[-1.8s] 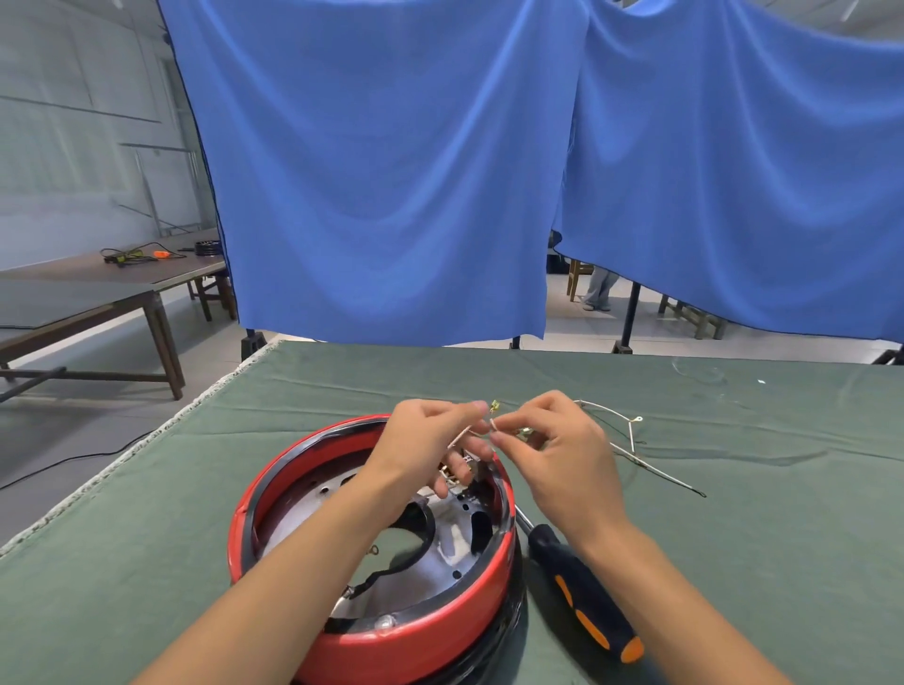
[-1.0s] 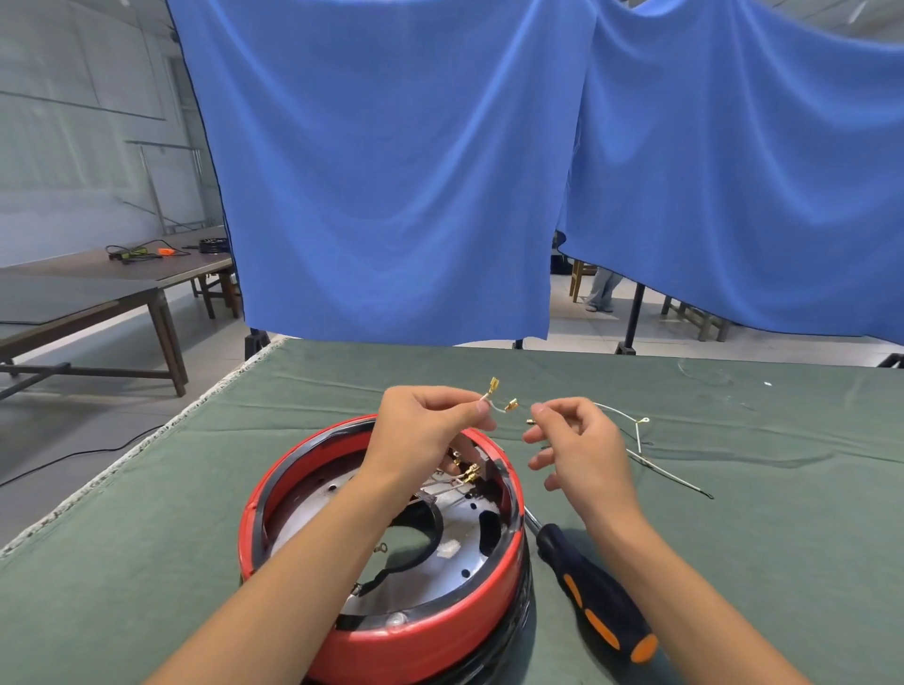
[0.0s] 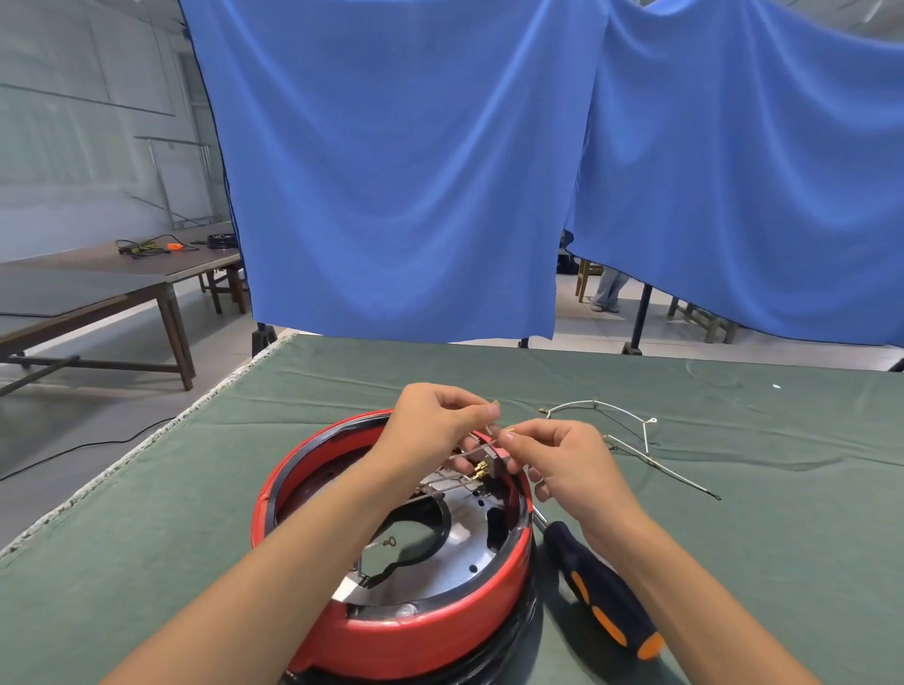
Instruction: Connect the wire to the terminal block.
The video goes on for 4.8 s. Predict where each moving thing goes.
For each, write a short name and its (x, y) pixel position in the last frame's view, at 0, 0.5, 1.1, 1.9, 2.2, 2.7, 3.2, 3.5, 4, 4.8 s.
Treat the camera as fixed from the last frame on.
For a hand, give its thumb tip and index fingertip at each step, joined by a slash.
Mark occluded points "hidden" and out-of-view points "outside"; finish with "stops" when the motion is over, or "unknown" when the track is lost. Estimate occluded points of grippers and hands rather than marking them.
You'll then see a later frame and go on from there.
short white wire with brass terminals: (487, 438) (448, 456) (438, 469) (441, 467) (443, 472) (443, 470) stops
left hand: (497, 412)/(498, 421) (465, 435)/(462, 451) (451, 456)/(440, 462) (444, 461)/(444, 464) (466, 451)/(456, 466) (456, 462)/(450, 463) (454, 462)/(447, 464) (455, 462)/(449, 464) (456, 462)/(454, 464) (443, 441)/(447, 457)
right hand: (496, 432)/(492, 446) (489, 433)/(494, 443) (492, 442)/(464, 415) stops

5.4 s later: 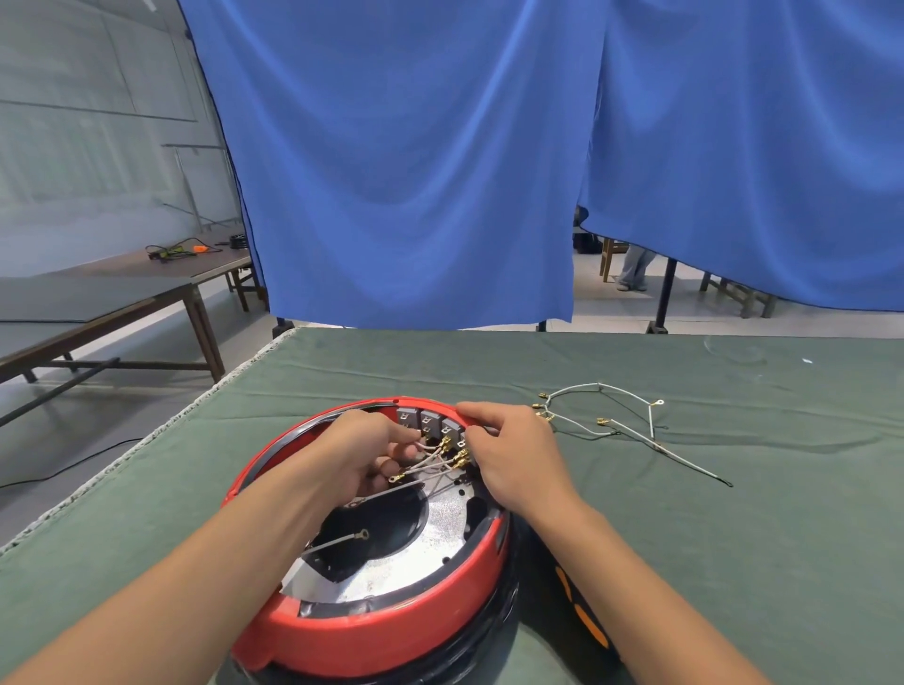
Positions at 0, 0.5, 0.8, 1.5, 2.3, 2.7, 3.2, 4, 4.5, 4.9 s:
straight white wire with brass terminals: (664, 451) (664, 451) (664, 451) (664, 451) (664, 451) (664, 451) (664, 451) (664, 451) (623, 428) (585, 387)
left hand: (416, 440)/(417, 447) (418, 441)/(420, 448) (420, 439)/(425, 448) (423, 443)/(422, 450) (425, 438)/(423, 452) (426, 441)/(420, 452) (428, 437)/(433, 444) (437, 406)/(439, 411) (471, 401)/(492, 392) (473, 402)/(493, 390)
right hand: (472, 424)/(452, 400) (474, 425)/(453, 401) (475, 423)/(454, 401) (436, 411)/(421, 405) (439, 405)/(427, 401) (442, 406)/(429, 401) (441, 407)/(428, 401) (446, 412)/(431, 411) (628, 427)/(623, 412) (592, 386)/(582, 388)

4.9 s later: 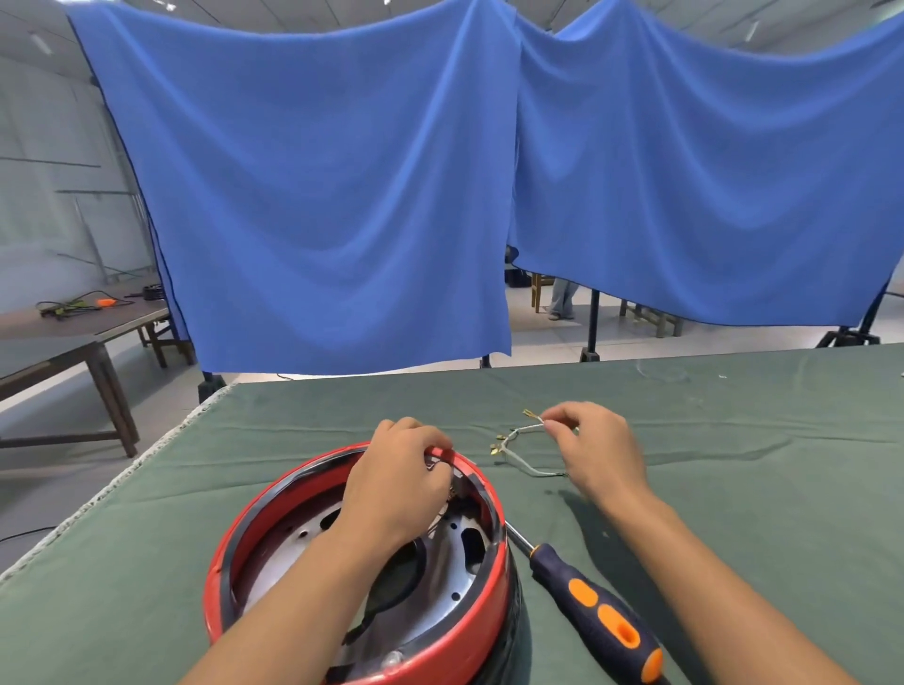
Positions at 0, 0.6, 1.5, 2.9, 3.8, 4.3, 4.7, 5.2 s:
straight white wire with brass terminals: (544, 422) (503, 472) (394, 482) (324, 544) (363, 551) (379, 554) (372, 553) (393, 554)
left hand: (438, 449)/(455, 434) (443, 414)/(451, 425) (425, 405)/(446, 407) (359, 468)/(366, 487) (372, 472)/(390, 479) (372, 474)/(397, 475) (373, 473)/(394, 476) (367, 478)/(369, 503)
right hand: (549, 419)/(539, 423) (452, 427)/(445, 427) (453, 414)/(445, 429) (450, 414)/(445, 426) (404, 448)/(388, 432) (404, 449)/(386, 433) (409, 452)/(390, 447) (403, 450)/(388, 435)

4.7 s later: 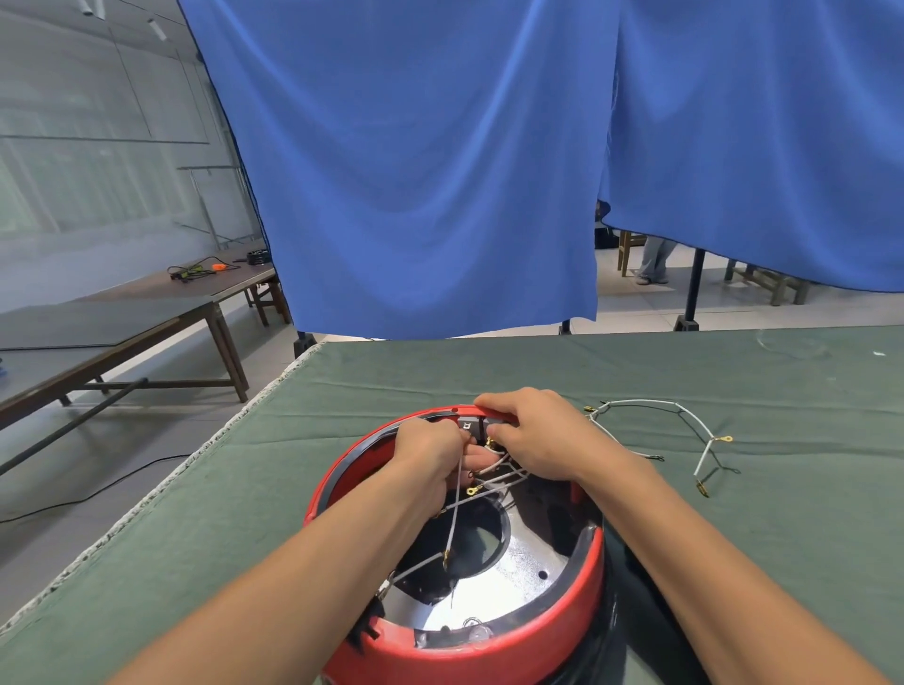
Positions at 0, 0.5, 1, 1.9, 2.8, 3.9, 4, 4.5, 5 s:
straight white wire with brass terminals: (453, 520) (474, 523) (482, 525) stops
long white wire harness with multiple brass terminals: (670, 404) (670, 404) (670, 404) (536, 369) (541, 355) (517, 294) (493, 301) (463, 390) (475, 387)
left hand: (453, 438)/(474, 443) (447, 442)/(449, 467) (515, 406)/(511, 405) (526, 384)/(531, 382) (503, 382)/(524, 383) (513, 302)/(520, 314) (494, 297)/(498, 310) (502, 376)/(499, 387) (487, 369)/(503, 388)
right hand: (490, 419)/(470, 413) (484, 418)/(468, 400) (569, 404)/(552, 398) (533, 408)/(538, 413) (573, 358)/(568, 343) (601, 300)/(585, 312) (606, 292)/(589, 301) (614, 342)/(608, 362) (536, 380)/(527, 426)

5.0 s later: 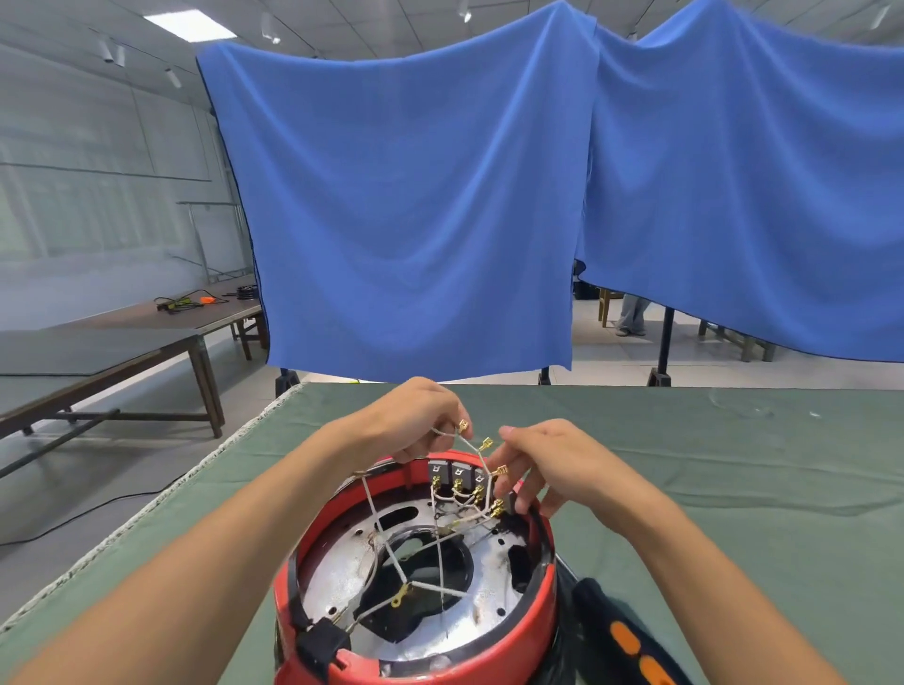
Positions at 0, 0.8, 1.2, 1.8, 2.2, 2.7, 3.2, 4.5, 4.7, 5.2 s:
long white wire harness with multiple brass terminals: (441, 435) (458, 453) (446, 443) (439, 463) (431, 437) (439, 456) (456, 472) (405, 482) stops
left hand: (454, 418)/(467, 436) (454, 425)/(452, 439) (482, 465)/(479, 480) (483, 486)/(485, 492) (471, 474)/(474, 485) (476, 486)/(478, 493) (470, 493)/(478, 501) (470, 498)/(486, 505) stops
right hand: (497, 430)/(487, 473) (501, 469)/(494, 484) (487, 468)/(494, 480) (494, 444)/(491, 470) (510, 460)/(496, 464) (510, 462)/(494, 475) (507, 457)/(496, 473) stops

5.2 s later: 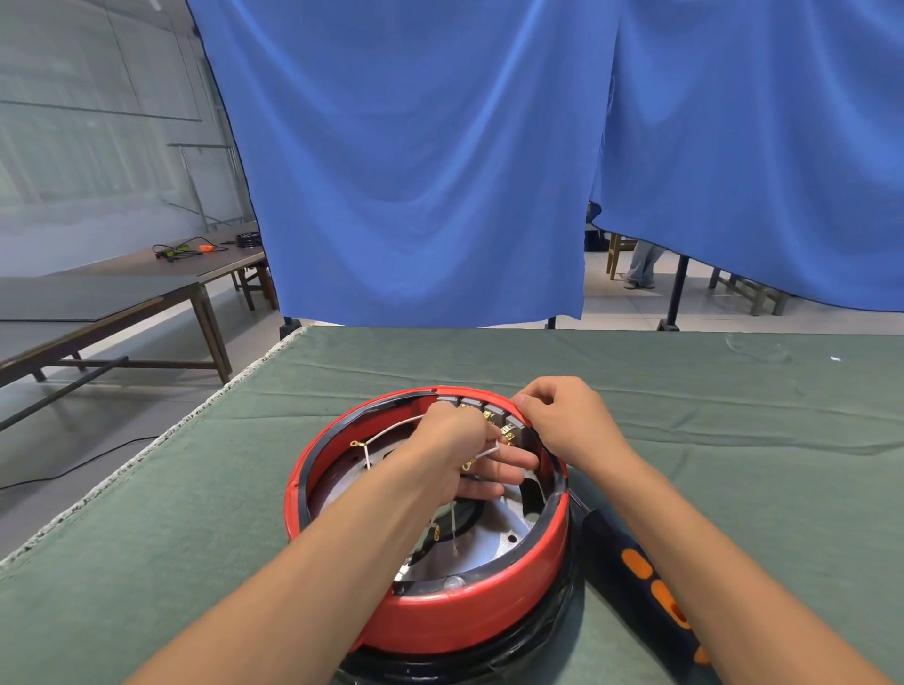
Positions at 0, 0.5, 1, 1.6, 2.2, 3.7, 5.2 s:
long white wire harness with multiple brass terminals: (417, 417) (422, 415) (474, 420) (478, 418) (475, 418) (478, 422) (483, 427)
left hand: (487, 432)/(504, 439) (491, 425)/(514, 434) (475, 423)/(484, 440) (472, 407)/(478, 396) (463, 410)/(467, 413) (468, 421)/(464, 446) (468, 410)/(463, 419)
right hand: (517, 392)/(511, 410) (517, 392)/(509, 412) (509, 395)/(502, 415) (513, 395)/(503, 411) (502, 394)/(490, 397) (503, 393)/(490, 396) (490, 399)/(489, 404)

